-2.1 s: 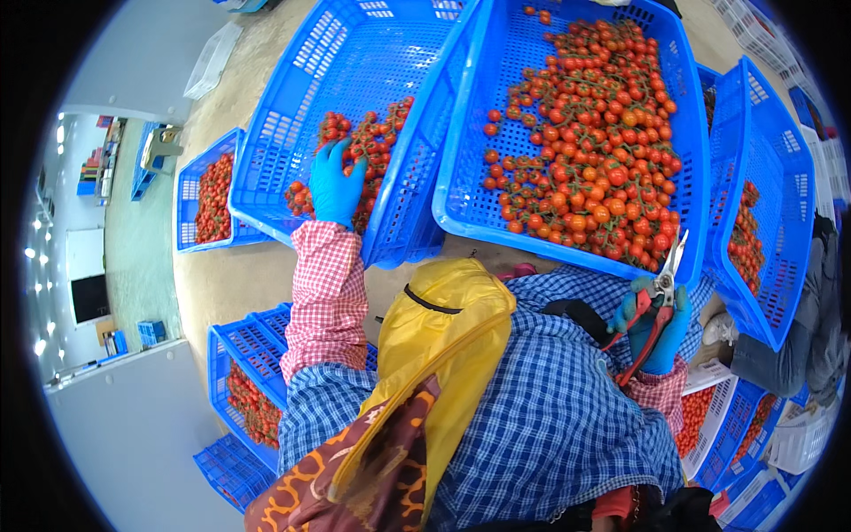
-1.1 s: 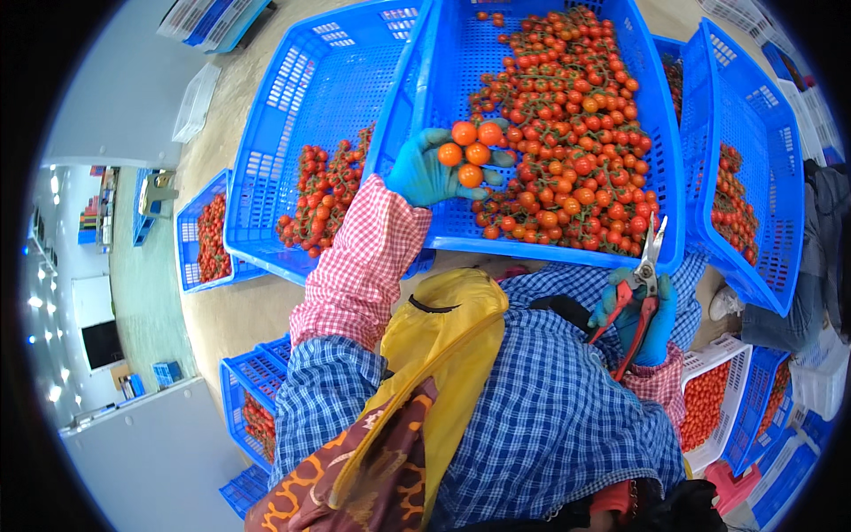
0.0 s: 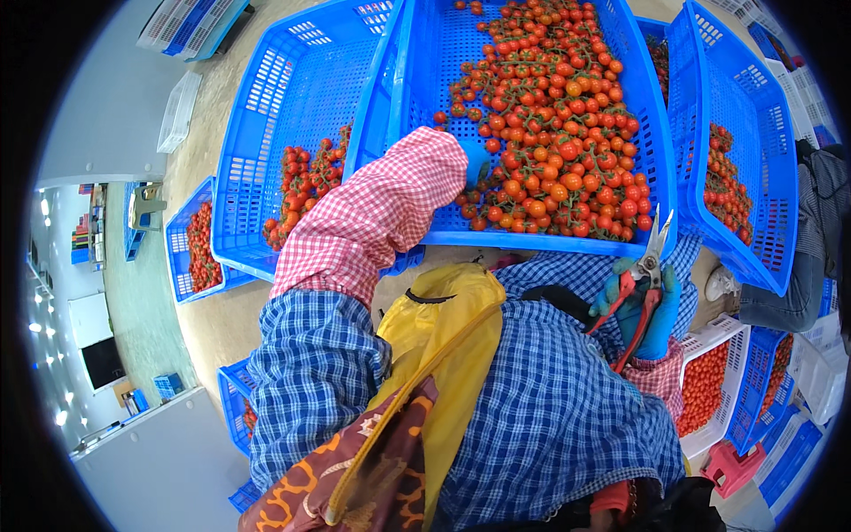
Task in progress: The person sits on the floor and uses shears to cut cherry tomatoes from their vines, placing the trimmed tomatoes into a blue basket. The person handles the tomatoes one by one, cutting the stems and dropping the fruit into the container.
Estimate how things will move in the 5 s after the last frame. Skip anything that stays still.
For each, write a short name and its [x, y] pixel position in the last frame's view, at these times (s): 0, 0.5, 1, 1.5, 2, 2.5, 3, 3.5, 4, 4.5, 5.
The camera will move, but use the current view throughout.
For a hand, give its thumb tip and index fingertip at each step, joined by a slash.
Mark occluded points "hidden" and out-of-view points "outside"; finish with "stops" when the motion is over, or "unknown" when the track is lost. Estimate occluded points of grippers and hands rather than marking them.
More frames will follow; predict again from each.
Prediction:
small orange tomato sprig: hidden [509, 136] [453, 34] [457, 21] [457, 21] hidden hidden hidden hidden hidden hidden
small orange-red tomato cluster: hidden hidden hidden hidden hidden [453, 61] [463, 64] [467, 59] [456, 44] hidden hidden
left hand: [472, 187]/[477, 177] [475, 111]/[510, 127] [440, 30]/[444, 34] [474, 81]/[467, 71] [442, 43]/[432, 47] [453, 71]/[445, 54] [461, 74]/[449, 51] [454, 46]/[469, 35] [423, 6]/outside [340, 99]/[331, 97] [519, 110]/[505, 77]

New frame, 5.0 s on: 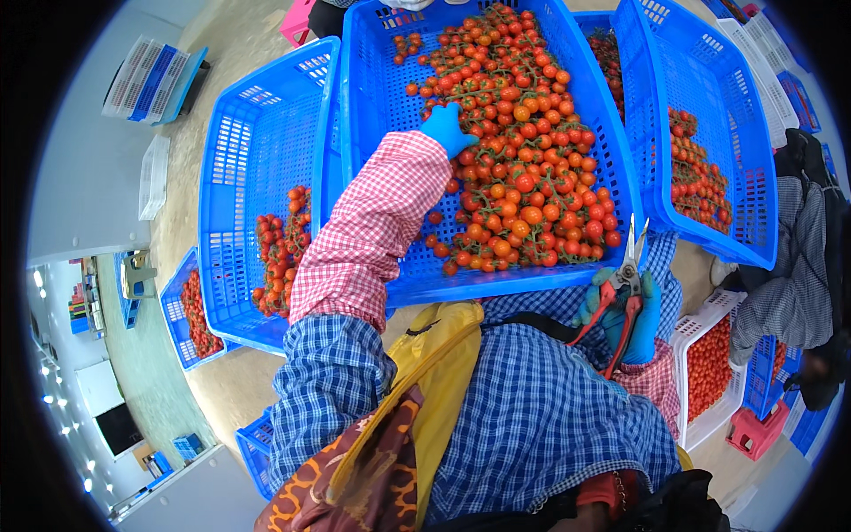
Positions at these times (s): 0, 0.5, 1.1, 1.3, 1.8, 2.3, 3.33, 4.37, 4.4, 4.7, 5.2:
red-handled shears: [625, 285] [629, 285] [616, 288] [593, 286] [537, 267] [615, 290] stops
red cherry tomato cluster: hidden [449, 130] [476, 171] [475, 186] [477, 195] [246, 226] hidden hidden hidden hidden hidden
left hand: [474, 141]/[455, 109] [435, 121]/[449, 121] [472, 167]/[480, 125] [488, 211]/[490, 138] [465, 185]/[456, 139] [234, 228]/[241, 210] [480, 166]/[460, 133] [483, 147]/[487, 127] [481, 145]/[486, 125] [489, 162]/[497, 139] [428, 111]/[460, 104]
right hand: [649, 269]/[598, 277] [650, 273]/[601, 280] [639, 272]/[586, 286] [616, 268]/[560, 290] [542, 245]/[516, 284] [636, 269]/[590, 289] [636, 282]/[591, 292] stops

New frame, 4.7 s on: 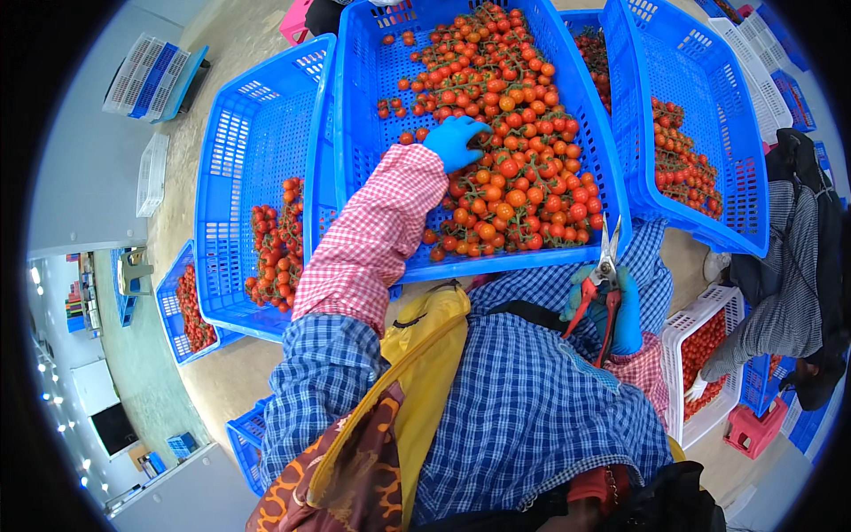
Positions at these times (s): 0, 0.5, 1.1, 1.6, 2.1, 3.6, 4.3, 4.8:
small orange tomato cluster: hidden [433, 111] [346, 154] hidden hidden hidden hidden hidden
small red tomato sprig: hidden hidden hidden hidden hidden [436, 145] [254, 272] hidden
left hand: [478, 153]/[485, 131] [416, 102]/[447, 95] [325, 137]/[361, 126] [429, 136]/[431, 115] [437, 126]/[449, 125] [434, 144]/[450, 129] [257, 276]/[252, 276] [422, 178]/[425, 143]

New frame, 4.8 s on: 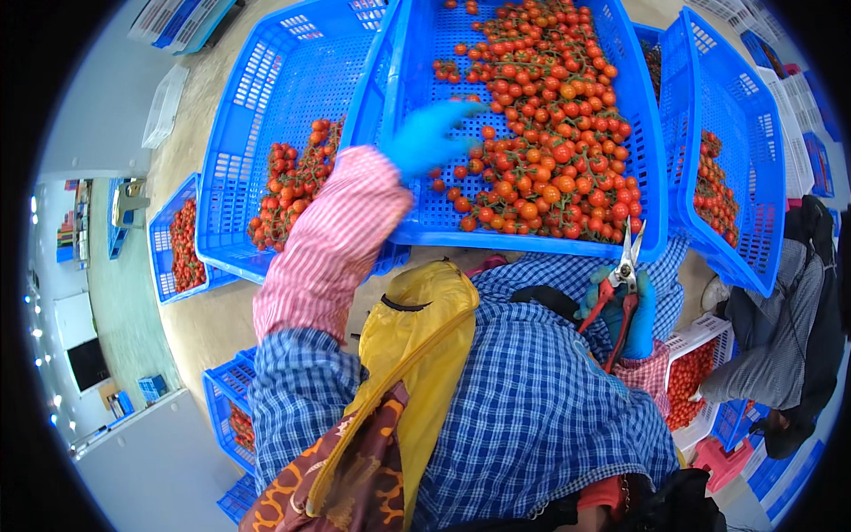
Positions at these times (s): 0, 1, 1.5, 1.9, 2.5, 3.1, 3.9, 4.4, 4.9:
cluster of large red tomatoes: hidden [495, 158] [467, 160] [474, 134] [328, 142] hidden hidden hidden hidden
orange-red tomato cluster on vine: hidden hidden hidden hidden hidden hidden [483, 149] [508, 126] [504, 122]
left hand: [471, 144]/[481, 109] [479, 171]/[500, 150] [447, 152]/[448, 144] [464, 146]/[485, 135] [297, 144]/[328, 121] [468, 132]/[474, 112] [467, 157]/[485, 145] [492, 109]/[528, 110] [450, 85]/[514, 93]

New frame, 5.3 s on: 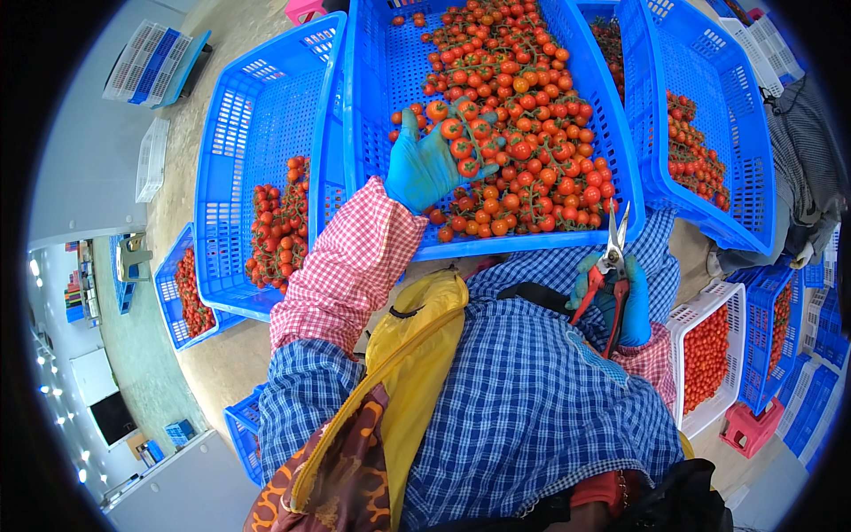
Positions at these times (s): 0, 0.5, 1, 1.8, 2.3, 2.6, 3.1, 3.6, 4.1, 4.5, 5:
orange-red tomato cluster on vine: [461, 136] [462, 136] [415, 148] [280, 206] hidden hidden hidden hidden hidden hidden hidden
left hand: [403, 105]/[475, 107] [402, 108]/[473, 109] [398, 106]/[479, 110] [293, 203]/[279, 199] [454, 223]/[471, 207] [460, 191]/[467, 172] [416, 132]/[409, 128] [419, 145]/[408, 115] [414, 143]/[414, 127] [481, 185]/[470, 139] [462, 162]/[468, 162]

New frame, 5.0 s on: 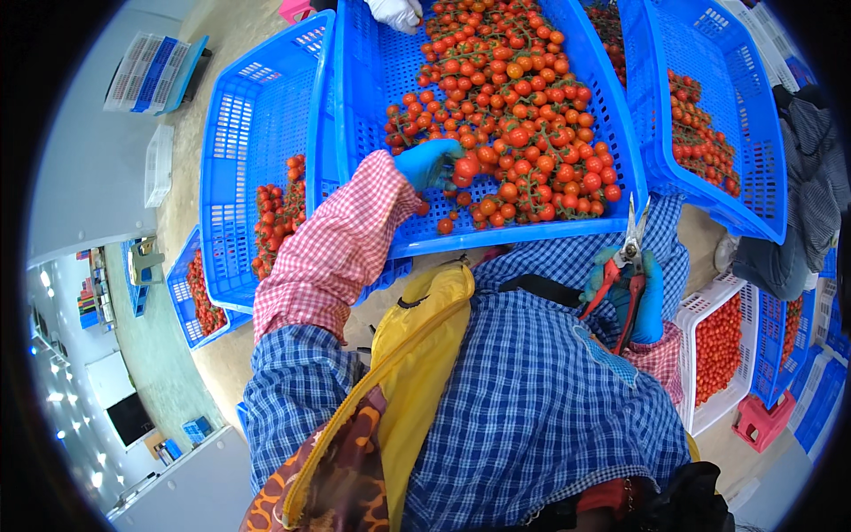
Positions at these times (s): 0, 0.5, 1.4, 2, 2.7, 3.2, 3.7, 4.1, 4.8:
red-handled shears: [628, 262] [619, 261] [529, 230] [523, 221] [534, 208] [517, 176] [531, 165] [601, 215] [623, 254]
large tomato cluster on vine: [472, 162] [458, 147] [463, 148] [460, 145] [457, 117] [457, 135] [453, 151] [259, 210] hidden
left hand: [459, 152]/[467, 152] [421, 136]/[476, 132] [456, 159]/[458, 101] [442, 147]/[453, 120] [448, 152]/[441, 92] [467, 171]/[449, 98] [458, 175]/[451, 113] [257, 219]/[242, 203] [454, 199]/[465, 184]
right hand: [649, 247]/[599, 257] [640, 246]/[591, 259] [535, 206]/[513, 247] [519, 190]/[507, 237] [535, 189]/[512, 225] [506, 187]/[522, 205] [524, 151]/[523, 189] [620, 194]/[567, 210] [649, 243]/[602, 238]

